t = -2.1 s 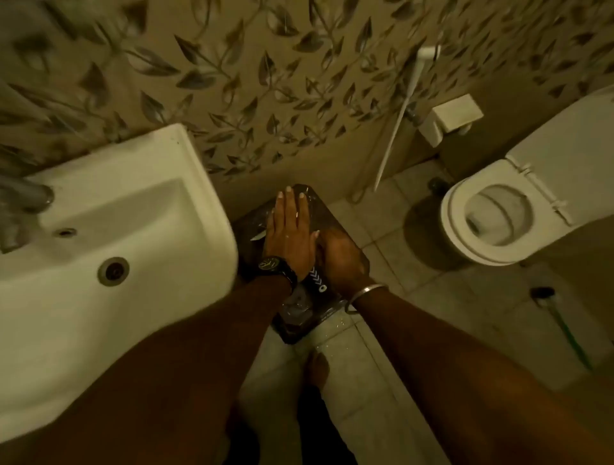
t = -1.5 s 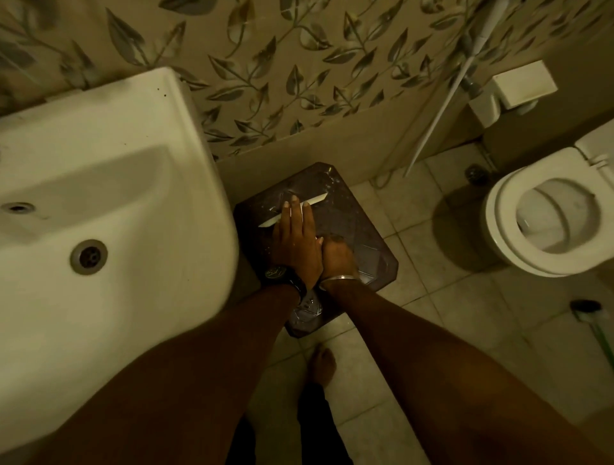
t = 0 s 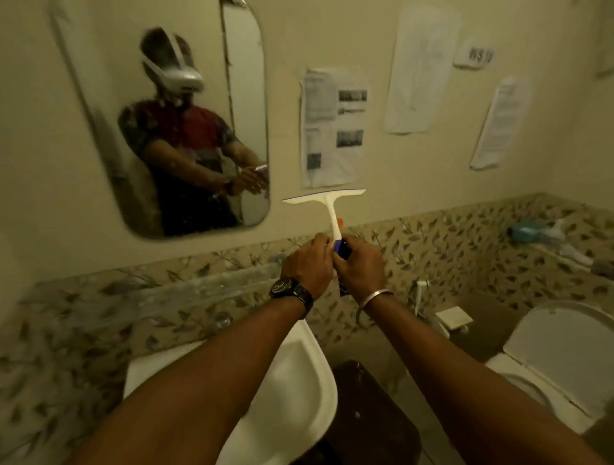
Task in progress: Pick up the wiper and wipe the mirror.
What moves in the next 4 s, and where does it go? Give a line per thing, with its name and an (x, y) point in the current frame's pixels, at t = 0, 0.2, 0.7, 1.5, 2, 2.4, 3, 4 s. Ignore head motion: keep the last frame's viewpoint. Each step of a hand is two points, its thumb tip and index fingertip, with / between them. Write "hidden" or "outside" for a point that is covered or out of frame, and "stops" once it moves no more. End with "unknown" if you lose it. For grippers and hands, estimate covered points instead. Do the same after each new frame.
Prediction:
white squeegee wiper with blue handle: (337, 236) (307, 195) (232, 90) (158, 50) (151, 46) (139, 47) (115, 39) (81, 17)
left hand: (329, 242)/(325, 246) (291, 204)/(285, 199) (179, 126)/(150, 79) (112, 197)/(84, 110) (116, 186)/(88, 98) (115, 183)/(85, 95) (115, 181)/(84, 101) (124, 183)/(86, 105)
right hand: (330, 247)/(337, 253) (296, 211)/(305, 211) (217, 105)/(230, 99) (151, 64)/(166, 70) (145, 58)/(160, 65) (136, 61)/(147, 64) (109, 52)/(125, 44) (82, 26)/(88, 5)

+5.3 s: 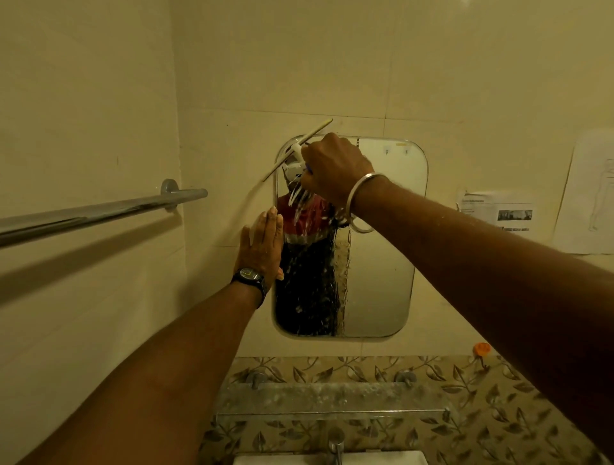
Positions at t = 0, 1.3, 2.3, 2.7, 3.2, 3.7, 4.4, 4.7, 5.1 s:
white squeegee wiper with blue handle: (307, 166) (321, 165) (317, 162) (324, 176) (315, 170) (309, 150) (330, 154) (350, 177) (355, 162)
right hand: (314, 169)/(317, 168) (316, 166)/(325, 161) (315, 170)/(325, 169) (321, 183)/(329, 178) (315, 174)/(321, 168) (306, 157)/(314, 151) (324, 161)/(334, 155) (352, 184)/(359, 187) (357, 166)/(363, 169)

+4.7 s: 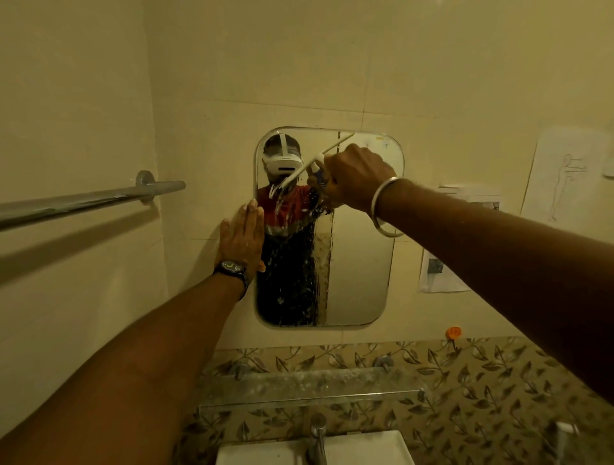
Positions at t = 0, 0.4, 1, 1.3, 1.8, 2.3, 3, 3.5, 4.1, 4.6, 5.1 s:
white squeegee wiper with blue handle: (328, 170) (333, 155) (348, 154) (363, 173) (367, 183) (374, 182) (383, 168) (386, 175) (397, 178) (389, 194) (385, 208)
right hand: (330, 177)/(337, 179) (334, 159)/(341, 162) (342, 158)/(354, 158) (356, 178)/(366, 182) (366, 189)/(371, 193) (370, 186)/(375, 193) (374, 167)/(380, 177) (378, 175)/(382, 185) (386, 176)/(391, 188) (378, 190)/(383, 203) (374, 206)/(378, 217)

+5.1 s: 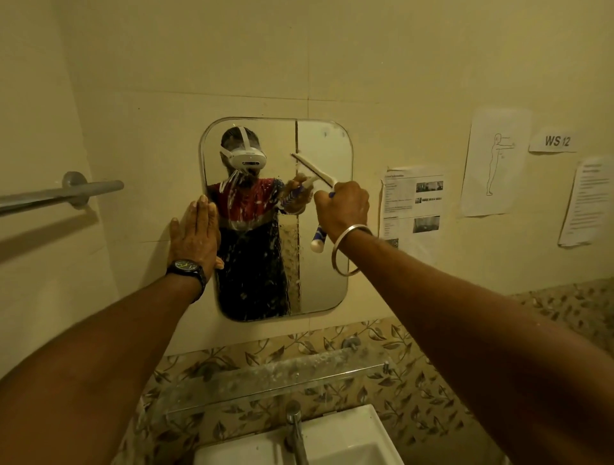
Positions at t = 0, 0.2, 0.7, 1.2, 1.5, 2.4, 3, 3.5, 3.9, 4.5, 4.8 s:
white squeegee wiper with blue handle: (334, 194) (350, 176) (346, 185) (344, 193) (345, 171) (312, 195) (308, 187) (300, 200) (281, 172) (270, 170) (270, 163)
right hand: (324, 193)/(328, 203) (340, 173)/(345, 186) (331, 179)/(339, 191) (333, 186)/(339, 201) (335, 165)/(342, 176) (301, 195)/(305, 204) (294, 189)/(302, 198) (293, 205)/(297, 209) (272, 171)/(281, 181) (264, 173)/(269, 180) (265, 167)/(270, 173)

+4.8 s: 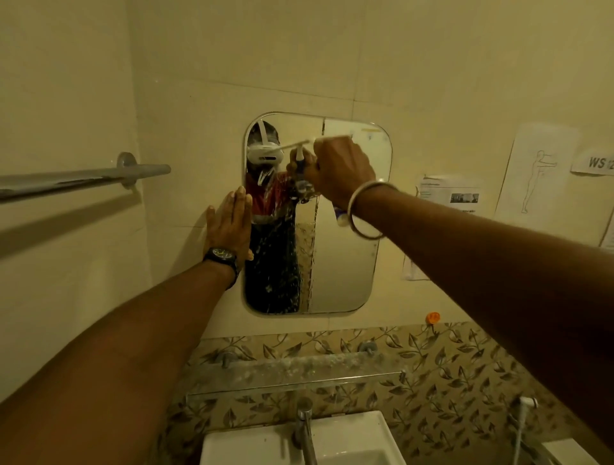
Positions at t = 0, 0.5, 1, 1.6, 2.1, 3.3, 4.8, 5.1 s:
white squeegee wiper with blue handle: (319, 160) (310, 169) (303, 176) (302, 179) (296, 176) (295, 184) (273, 172) (280, 187)
left hand: (252, 262)/(242, 198) (252, 262)/(243, 198) (253, 263)/(242, 197) (252, 258)/(243, 199) (250, 231)/(245, 196) (246, 263)/(238, 205) (237, 235)/(238, 205) (238, 236)/(237, 205)
right hand: (313, 163)/(319, 170) (311, 179)/(313, 182) (302, 185)/(303, 183) (298, 182)/(301, 183) (293, 180)/(297, 180) (295, 193)/(299, 187) (278, 176)/(278, 168) (285, 201)/(285, 186)

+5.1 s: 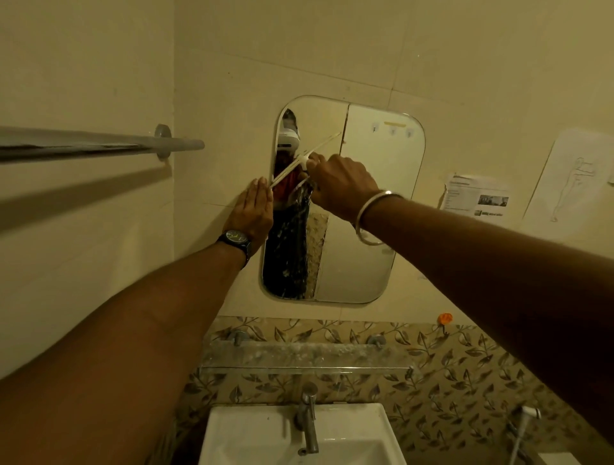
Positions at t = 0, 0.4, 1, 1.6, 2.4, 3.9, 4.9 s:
white squeegee wiper with blue handle: (312, 173) (317, 164) (322, 171) (347, 172) (362, 197) (413, 206) (415, 223)
left hand: (262, 218)/(263, 188) (261, 218)/(261, 187) (258, 243)/(267, 190) (265, 237)/(270, 185) (263, 232)/(269, 188) (261, 226)/(267, 189) (259, 233)/(266, 190)
right hand: (315, 186)/(316, 172) (319, 175)/(322, 164) (319, 181)/(323, 172) (347, 181)/(350, 177) (357, 206)/(352, 198) (404, 204)/(409, 211) (406, 218)/(408, 226)

